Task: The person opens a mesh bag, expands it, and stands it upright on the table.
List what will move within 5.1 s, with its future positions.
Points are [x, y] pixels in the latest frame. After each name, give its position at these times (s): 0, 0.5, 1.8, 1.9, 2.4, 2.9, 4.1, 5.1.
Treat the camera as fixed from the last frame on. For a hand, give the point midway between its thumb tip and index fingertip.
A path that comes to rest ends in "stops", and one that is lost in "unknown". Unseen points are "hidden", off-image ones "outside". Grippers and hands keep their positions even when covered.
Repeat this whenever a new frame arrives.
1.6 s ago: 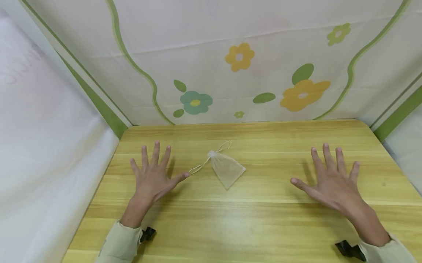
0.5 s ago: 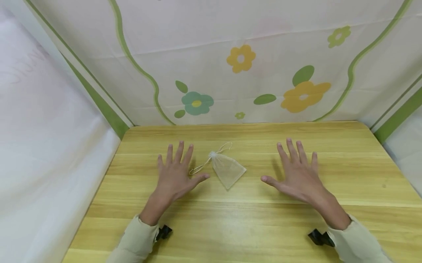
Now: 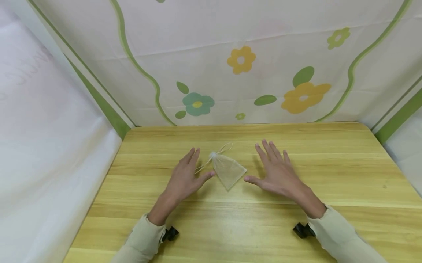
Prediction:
sheer white mesh drawstring bag: [228, 170] [228, 170] [229, 174] [229, 173] [235, 172] [240, 168] [243, 164] [243, 169]
left hand: [206, 161] [210, 164] [220, 163] [222, 162] [229, 158] [237, 154] [233, 148] [237, 152]
right hand: [252, 161] [240, 159] [233, 163] [233, 163] [238, 160] [244, 154] [252, 148] [250, 151]

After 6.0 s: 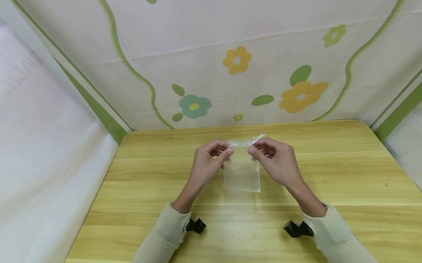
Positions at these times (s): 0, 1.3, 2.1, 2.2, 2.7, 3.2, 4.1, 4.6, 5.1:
sheer white mesh drawstring bag: [241, 168] [241, 167] [238, 170] [237, 170] [243, 176] [236, 176] [241, 174] [243, 172] [242, 178]
left hand: [233, 151] [228, 147] [230, 150] [231, 150] [236, 154] [238, 156] [233, 160] [237, 161] [231, 163]
right hand: [251, 151] [251, 151] [254, 147] [255, 146] [248, 158] [247, 160] [249, 160] [247, 161] [251, 163]

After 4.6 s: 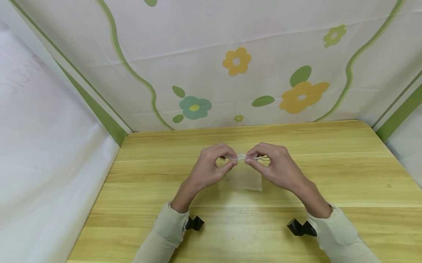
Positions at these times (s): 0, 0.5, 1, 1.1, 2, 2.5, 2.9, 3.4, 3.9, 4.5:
sheer white mesh drawstring bag: [243, 173] [242, 179] [244, 173] [244, 173] [243, 185] [242, 172] [239, 179] [242, 171] [241, 169] [240, 156]
left hand: [237, 162] [231, 164] [236, 163] [236, 162] [231, 167] [234, 166] [233, 166] [234, 165] [232, 158] [231, 147]
right hand: [247, 162] [251, 164] [252, 160] [251, 161] [254, 166] [253, 164] [254, 165] [254, 163] [254, 156] [262, 146]

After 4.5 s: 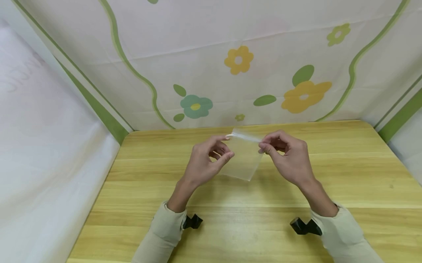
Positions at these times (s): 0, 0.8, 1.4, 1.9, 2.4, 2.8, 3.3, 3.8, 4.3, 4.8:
sheer white mesh drawstring bag: [241, 156] [239, 159] [243, 163] [245, 155] [241, 152] [240, 158] [242, 168] [243, 159] [241, 154] [241, 159]
left hand: [232, 147] [233, 154] [239, 160] [229, 147] [223, 145] [232, 152] [238, 157] [230, 148] [227, 146] [228, 150]
right hand: [263, 146] [256, 144] [252, 154] [263, 142] [261, 143] [250, 152] [246, 157] [255, 148] stops

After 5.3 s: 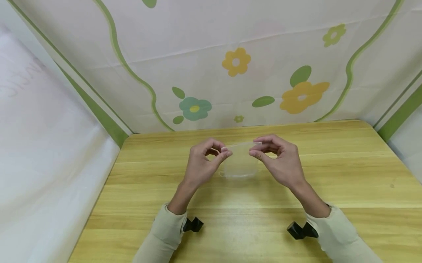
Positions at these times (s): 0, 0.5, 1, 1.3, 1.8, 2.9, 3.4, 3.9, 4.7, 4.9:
left hand: [229, 154] [231, 150] [233, 154] [233, 152] [233, 154] [234, 154] [235, 155] stops

